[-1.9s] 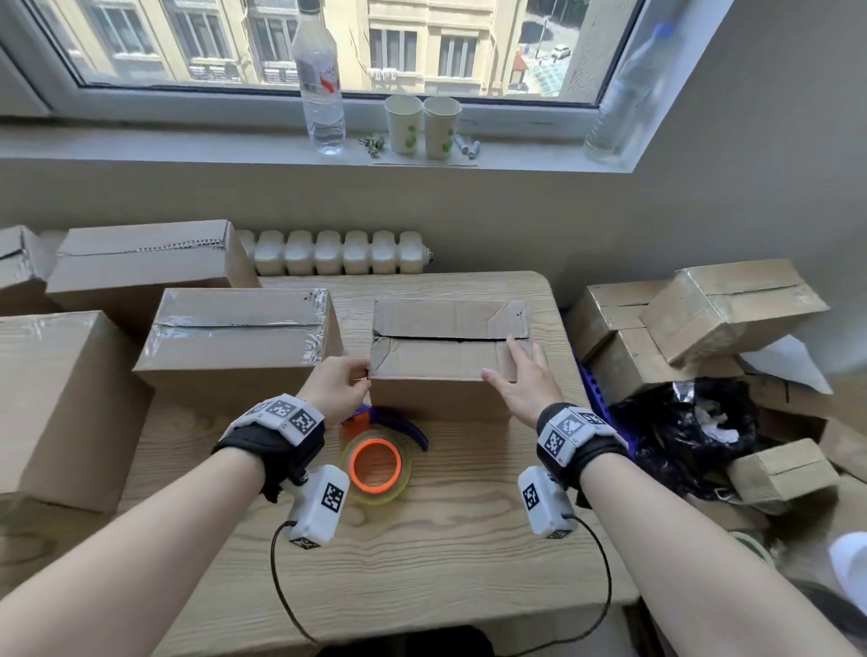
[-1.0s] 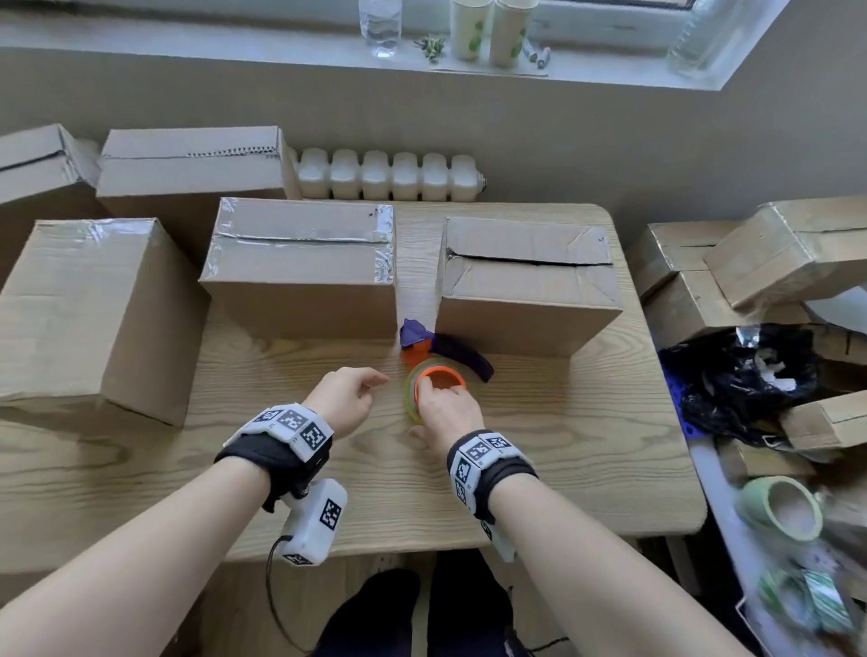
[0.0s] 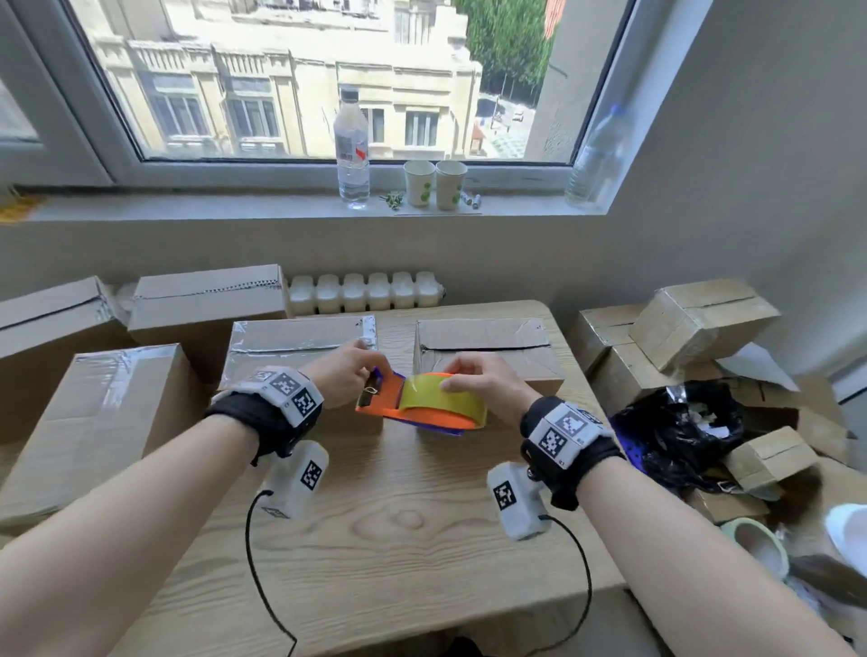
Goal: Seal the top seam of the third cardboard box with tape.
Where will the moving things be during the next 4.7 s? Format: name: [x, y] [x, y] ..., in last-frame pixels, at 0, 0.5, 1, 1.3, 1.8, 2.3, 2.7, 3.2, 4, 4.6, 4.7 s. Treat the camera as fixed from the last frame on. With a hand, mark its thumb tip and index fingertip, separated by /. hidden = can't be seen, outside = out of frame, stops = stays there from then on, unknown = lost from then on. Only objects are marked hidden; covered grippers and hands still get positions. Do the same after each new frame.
orange and blue tape dispenser: [428, 402] [522, 320] [543, 313] [546, 319] [566, 315] [607, 316] [615, 306] [615, 347] [600, 362] [585, 368] [583, 369]
left hand: [366, 368]/[390, 379] [453, 312]/[465, 316] [464, 314]/[481, 290] [460, 316]/[455, 297] [434, 319]/[433, 314] [418, 331]/[418, 329] [422, 327]/[422, 327] [421, 345]/[419, 345] [420, 352]/[418, 351] [422, 353]/[421, 355] [420, 350]/[415, 347]
right hand: [439, 386]/[440, 384] [521, 311]/[532, 309] [557, 290]/[547, 297] [537, 299]/[550, 304] [557, 293]/[575, 299] [583, 291]/[615, 297] [601, 279]/[616, 288] [589, 322]/[613, 329] [573, 340]/[594, 342] [557, 346]/[583, 339] [556, 346]/[581, 343]

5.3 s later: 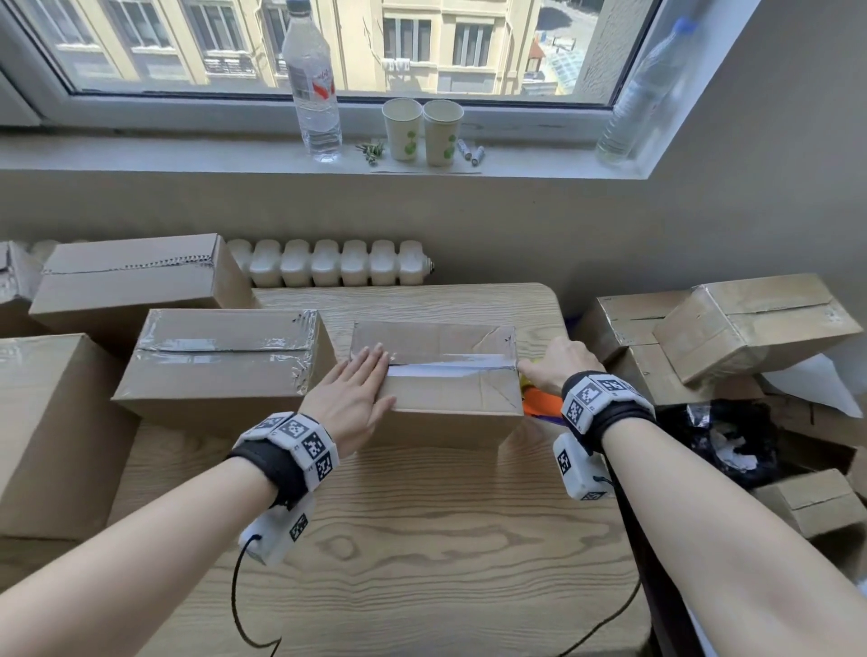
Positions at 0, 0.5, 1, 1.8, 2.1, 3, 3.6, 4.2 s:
small cardboard box: [435, 381] [435, 381] [435, 381] [445, 361] [444, 362] [450, 359] [454, 347] [450, 348]
orange and blue tape dispenser: [543, 400] [542, 404] [540, 405] [540, 406] [537, 406] [596, 425] [631, 440] [620, 429]
left hand: [396, 390]/[388, 348] [468, 414]/[452, 358] [502, 415]/[493, 356] [469, 423]/[496, 347] [484, 423]/[498, 360] [521, 420]/[532, 362] [505, 414]/[526, 370] [505, 414]/[529, 370]
right hand: [511, 359]/[546, 369] [517, 361]/[547, 373] [522, 361]/[546, 372] [518, 366]/[549, 384] [516, 367]/[544, 387] [571, 386]/[610, 408] [622, 392]/[664, 420] [616, 387]/[641, 412]

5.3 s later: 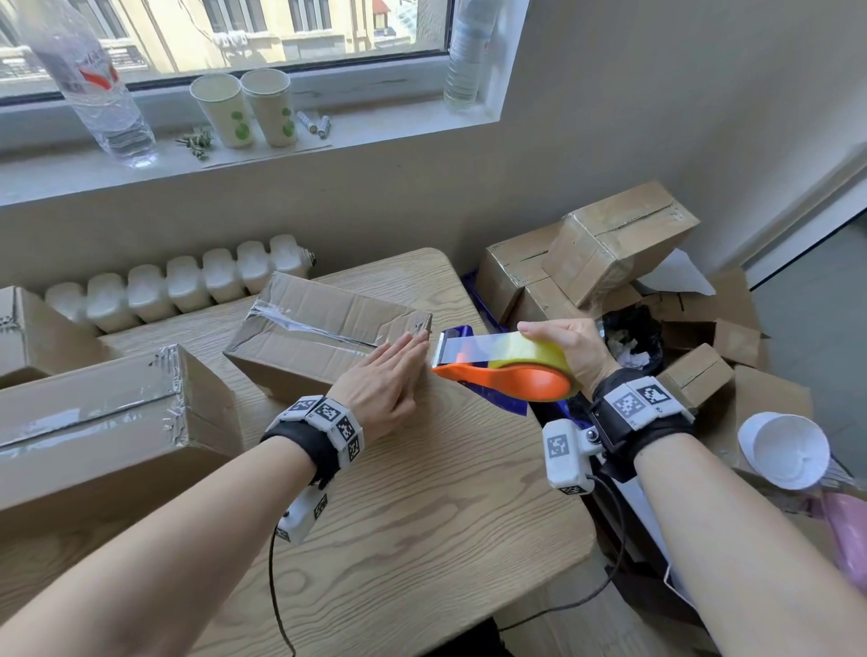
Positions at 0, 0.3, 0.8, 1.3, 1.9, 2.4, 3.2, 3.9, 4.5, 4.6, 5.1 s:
orange and blue tape dispenser: [508, 368] [503, 365] [519, 322] [499, 333] [414, 347] [408, 339] [417, 314] [457, 332] [458, 380] stops
left hand: [411, 394]/[426, 340] [413, 387]/[427, 332] [417, 396]/[425, 364] [334, 410]/[381, 352] [325, 333]/[350, 311] [336, 341]/[344, 340] [315, 347]/[338, 317] [292, 366]/[272, 336] [278, 398]/[251, 385] [281, 399]/[252, 388] [293, 399]/[257, 391]
right hand: [515, 327]/[518, 344] [512, 325]/[512, 340] [533, 275]/[524, 293] [512, 285]/[503, 295] [397, 303]/[411, 314] [381, 295]/[402, 309] [370, 266]/[433, 272] [427, 299]/[470, 298] [407, 365]/[446, 354] stops

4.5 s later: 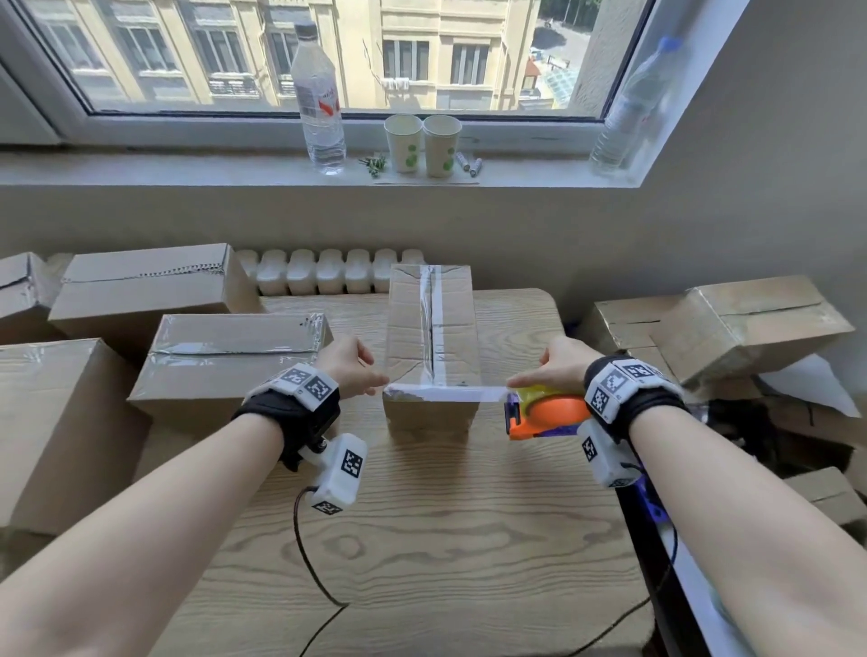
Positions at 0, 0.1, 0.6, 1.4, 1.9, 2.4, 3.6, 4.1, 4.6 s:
orange and blue tape dispenser: [549, 412] [548, 412] [547, 407] [543, 410] [561, 417] [607, 436] [579, 409] [570, 402] [569, 400]
left hand: [390, 378]/[372, 361] [391, 380]/[372, 364] [400, 383]/[374, 367] [466, 414]/[478, 377] [477, 430]/[480, 385] [469, 422]/[486, 374] [472, 423]/[490, 368] [472, 427]/[491, 366] [469, 435]/[494, 368]
right hand: [505, 384]/[542, 385] [506, 383]/[547, 384] [504, 382]/[545, 383] [503, 376]/[550, 377] [527, 375]/[560, 383] [572, 393]/[607, 417] [574, 372]/[580, 382] [573, 371]/[595, 387] [577, 365]/[580, 374]

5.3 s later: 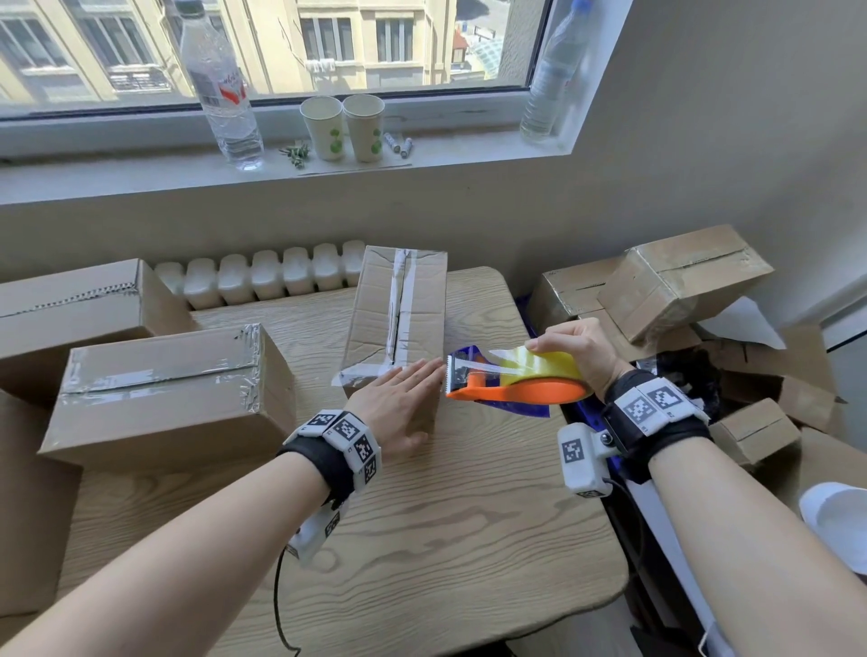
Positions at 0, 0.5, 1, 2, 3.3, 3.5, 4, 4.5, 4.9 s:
orange and blue tape dispenser: [522, 379] [524, 377] [535, 351] [482, 413] [465, 430] stops
left hand: [429, 428]/[449, 355] [430, 426]/[448, 356] [427, 428]/[450, 358] [374, 405]/[368, 349] [350, 391]/[354, 362] [366, 376]/[361, 363] [361, 379]/[365, 377] [362, 375]/[364, 379] [356, 381]/[365, 376]
right hand: [525, 344]/[531, 356] [526, 342]/[523, 348] [547, 314]/[558, 330] [456, 441]/[474, 435] [463, 388]/[455, 362] [441, 373]/[440, 361] [441, 386]/[442, 381] [413, 386]/[388, 376] [463, 388]/[444, 367]

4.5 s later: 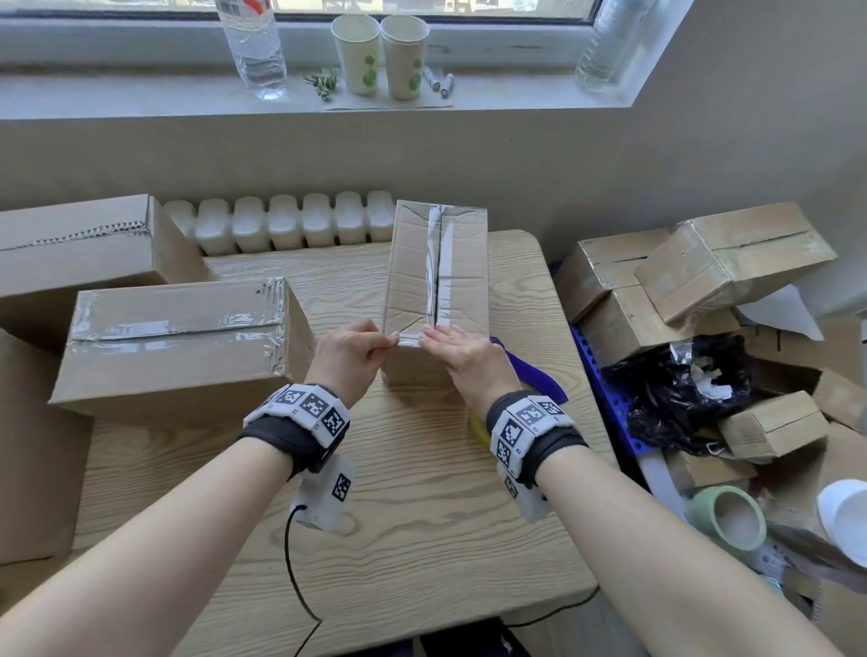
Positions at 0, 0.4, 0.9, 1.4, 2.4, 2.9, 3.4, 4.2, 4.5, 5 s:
small cardboard box: [436, 289] [436, 289] [436, 289] [433, 287] [396, 291] [424, 289] [415, 298] [417, 329] [425, 319] [425, 318]
left hand: [394, 343]/[395, 347] [387, 349]/[396, 343] [396, 344]/[396, 348] [433, 355]/[412, 286] [328, 327]/[369, 272] [352, 268]/[349, 233] [344, 308]/[343, 279] [363, 334]/[359, 309] [422, 422]/[403, 328] [411, 398]/[394, 342]
right hand: [447, 358]/[420, 345] [500, 364]/[481, 340] [488, 355]/[489, 350] [457, 351]/[467, 302] [389, 361]/[439, 274] [450, 337]/[508, 298] [483, 317]/[490, 295] [461, 338]/[451, 332] [460, 312]/[448, 282] [423, 290]/[413, 258]

